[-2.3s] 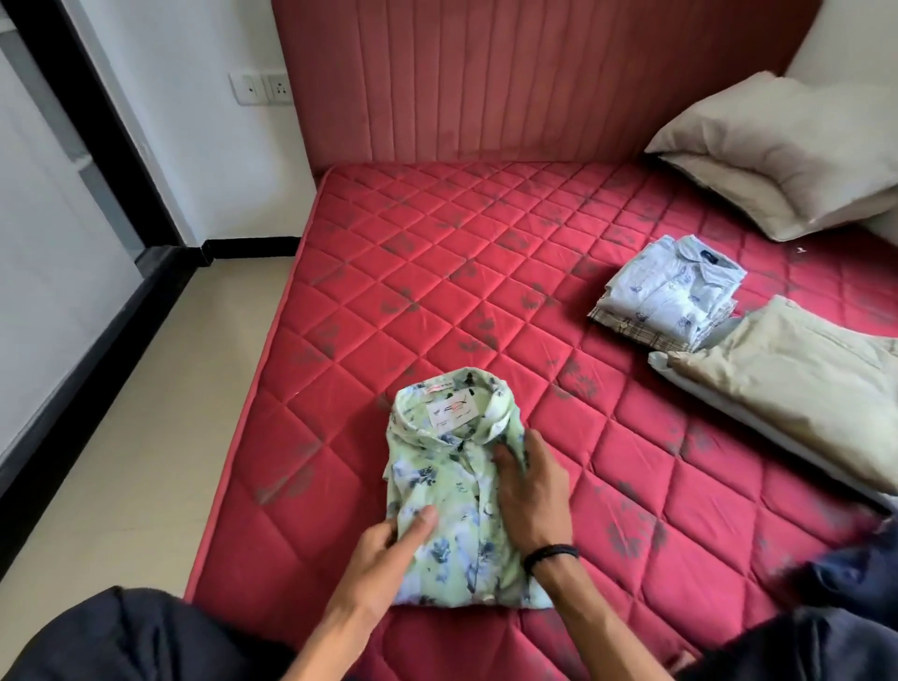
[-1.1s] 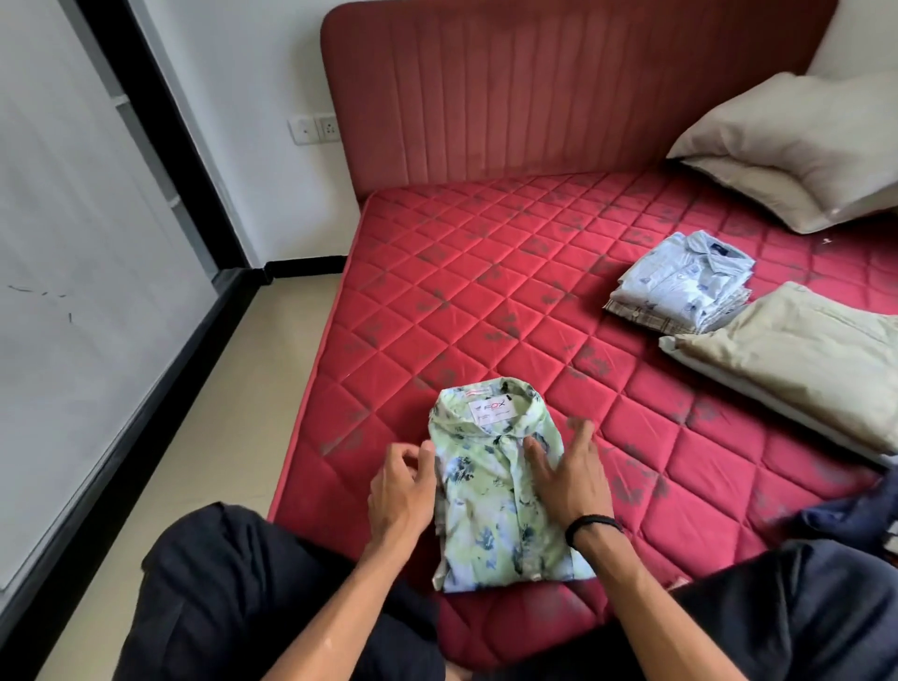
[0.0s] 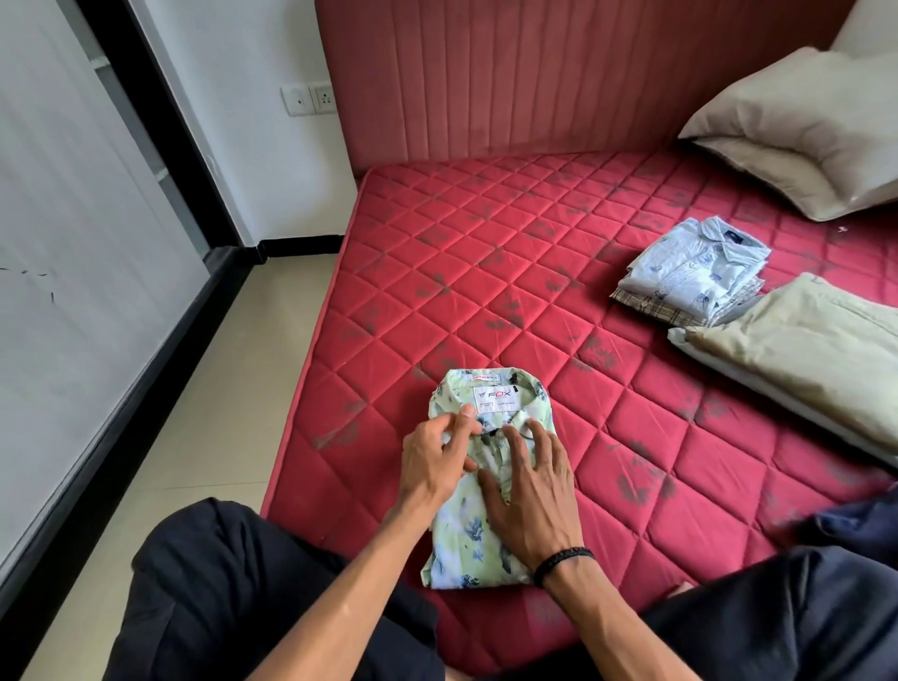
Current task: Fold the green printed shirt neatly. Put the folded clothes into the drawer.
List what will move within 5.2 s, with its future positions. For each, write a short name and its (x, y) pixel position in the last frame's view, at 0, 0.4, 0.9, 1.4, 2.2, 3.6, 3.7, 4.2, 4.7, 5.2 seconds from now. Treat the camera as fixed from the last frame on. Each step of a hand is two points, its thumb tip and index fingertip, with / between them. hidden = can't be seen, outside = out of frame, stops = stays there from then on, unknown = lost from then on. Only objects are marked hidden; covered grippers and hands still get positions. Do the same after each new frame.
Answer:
green printed shirt: (484, 475) (480, 479) (508, 467) (690, 242) (701, 249) (376, 271) stops
stack of folded light blue and plaid shirts: (695, 271) (695, 271) (695, 271) (686, 286) (675, 306) (371, 336) stops
stack of folded beige and pale trousers: (811, 358) (811, 358) (811, 358) (811, 358) (811, 358) (811, 358) (811, 358) (811, 358) (818, 361) (660, 350)
left hand: (469, 406)/(480, 424) (473, 440)/(437, 443) (461, 433)/(449, 454) (643, 212)/(629, 232) (686, 243)/(648, 263) (336, 259)/(346, 238) (363, 244)/(380, 228) (622, 243)/(630, 244) (767, 345)/(696, 322) (600, 357)/(568, 351)
right hand: (485, 473)/(510, 433) (486, 467)/(519, 430) (532, 432)/(533, 449) (726, 236)/(719, 248) (717, 247)/(699, 274) (449, 277)/(475, 282) (488, 273)/(512, 273) (786, 284)/(800, 285) (876, 351)/outside (689, 338)/(730, 378)

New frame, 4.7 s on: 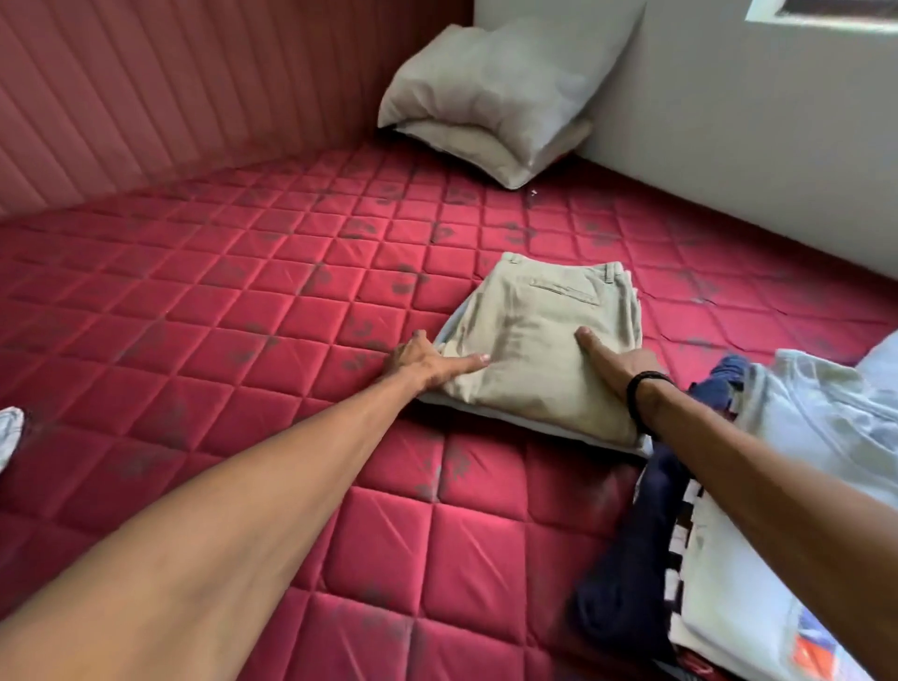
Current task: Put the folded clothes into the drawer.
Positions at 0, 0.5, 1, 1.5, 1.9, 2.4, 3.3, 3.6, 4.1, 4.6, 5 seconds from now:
stack of folded beige and pale trousers: (544, 348) (382, 409) (158, 496) (112, 501) stops
clothes stack topped by white R sweatshirt: (779, 534) (779, 534) (779, 534) (871, 596) (818, 547) (354, 434) outside outside stops
left hand: (488, 358)/(422, 345) (290, 467)/(251, 468) (3, 607)/outside (843, 538)/(691, 552) (784, 537)/(716, 543) (109, 619)/(115, 647) outside unknown
right hand: (582, 327)/(629, 363) (401, 386)/(472, 405) (210, 483)/(289, 464) outside outside/(852, 545) (382, 451)/(332, 449) outside outside unknown

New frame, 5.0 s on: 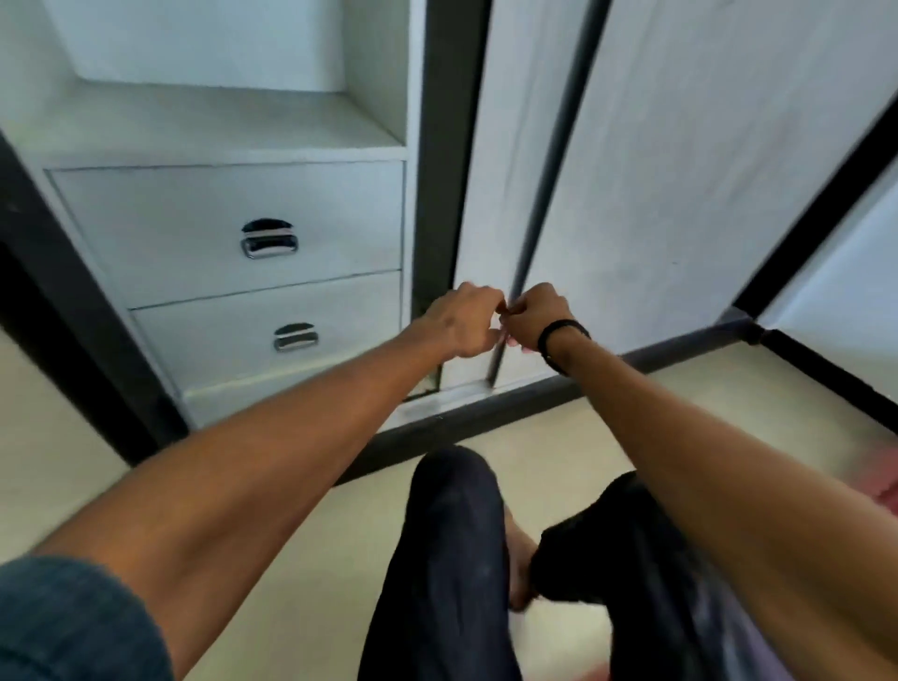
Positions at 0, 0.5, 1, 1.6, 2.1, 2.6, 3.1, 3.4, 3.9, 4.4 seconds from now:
white drawer with metal handle: (267, 236) (267, 236) (277, 235) (282, 242) (305, 316) (316, 365) (351, 367) stops
left hand: (505, 336)/(499, 316) (295, 273)/(272, 213) (266, 250)/(243, 177) (293, 257)/(249, 178) (309, 336)/(276, 240) (342, 387)/(287, 295) (745, 424)/(785, 364) outside outside outside
right hand: (505, 320)/(507, 326) (306, 263)/(307, 259) (285, 258)/(275, 254) (295, 204)/(279, 232) (320, 292)/(300, 311) (336, 357)/(314, 376) (734, 374)/(730, 370) outside outside outside

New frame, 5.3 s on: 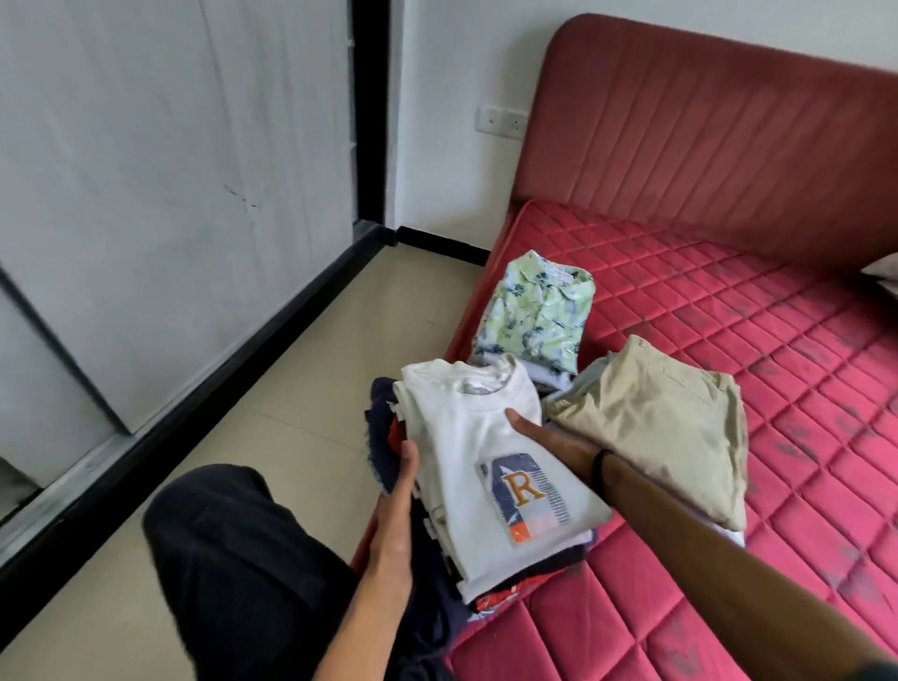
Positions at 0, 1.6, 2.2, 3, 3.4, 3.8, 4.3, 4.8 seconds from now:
clothes stack topped by white R sweatshirt: (484, 480) outside outside hidden hidden hidden hidden hidden
right hand: (508, 418)/(495, 433) outside outside outside outside outside outside outside

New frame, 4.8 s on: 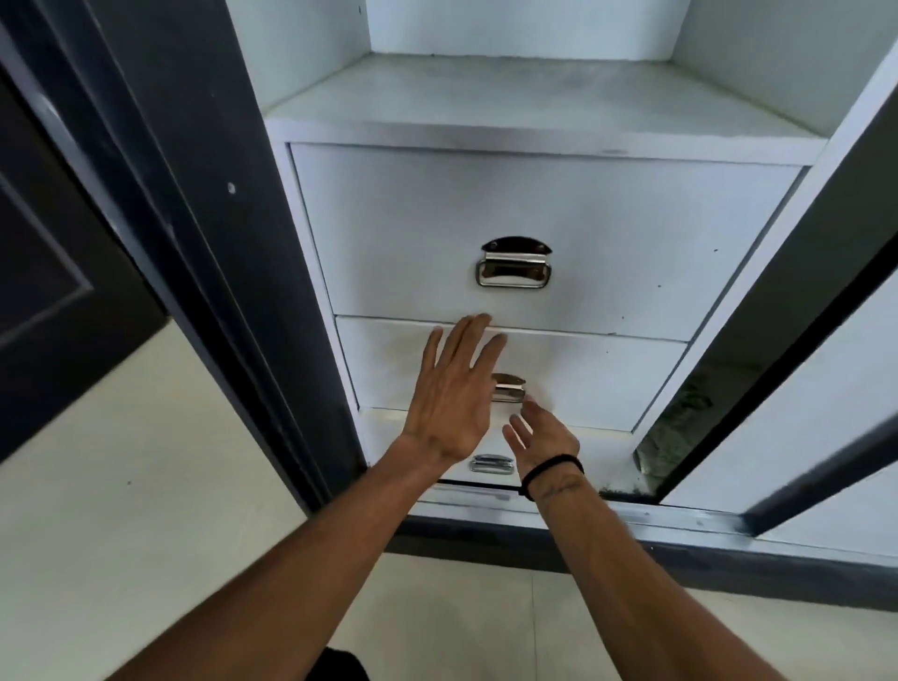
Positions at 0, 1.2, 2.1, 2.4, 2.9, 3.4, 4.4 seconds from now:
white drawer with metal handle: (505, 385) (507, 388) (506, 400) (504, 440) (503, 500) (498, 498) (496, 658)
white drawer with metal handle: (491, 461) (491, 461) (496, 476) (495, 520) (490, 581) (486, 574) hidden
left hand: (487, 378)/(497, 330) (504, 401)/(500, 334) (511, 391)/(503, 342) (517, 440)/(505, 384) (513, 514)/(507, 459) (487, 443)/(476, 421) outside/(622, 645)
right hand: (518, 404)/(527, 410) (534, 346)/(497, 381) (538, 358)/(506, 397) (544, 401)/(507, 441) (551, 470)/(503, 507) (549, 457)/(513, 488) outside

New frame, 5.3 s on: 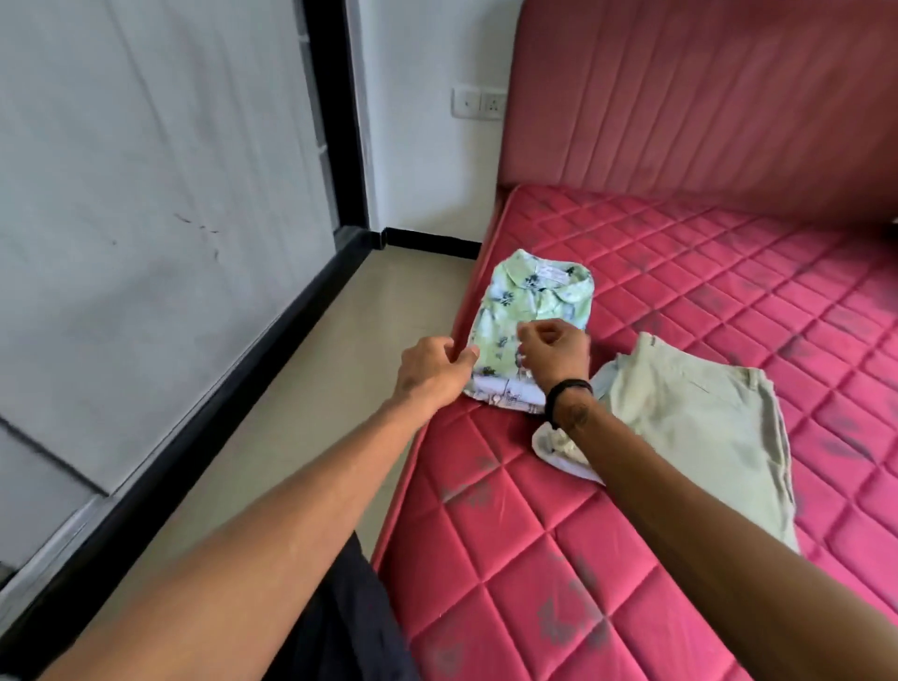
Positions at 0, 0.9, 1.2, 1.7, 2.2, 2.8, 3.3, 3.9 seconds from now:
green printed shirt: (530, 312) (459, 327) (225, 365) outside hidden outside hidden hidden
stack of folded light blue and plaid shirts: (508, 385) (466, 402) (276, 446) outside outside hidden hidden hidden
left hand: (477, 347)/(464, 357) (448, 374)/(441, 384) (242, 414)/(247, 416) outside outside outside outside outside
right hand: (521, 328)/(521, 338) (480, 333)/(471, 341) (268, 339)/(279, 340) outside outside outside outside outside

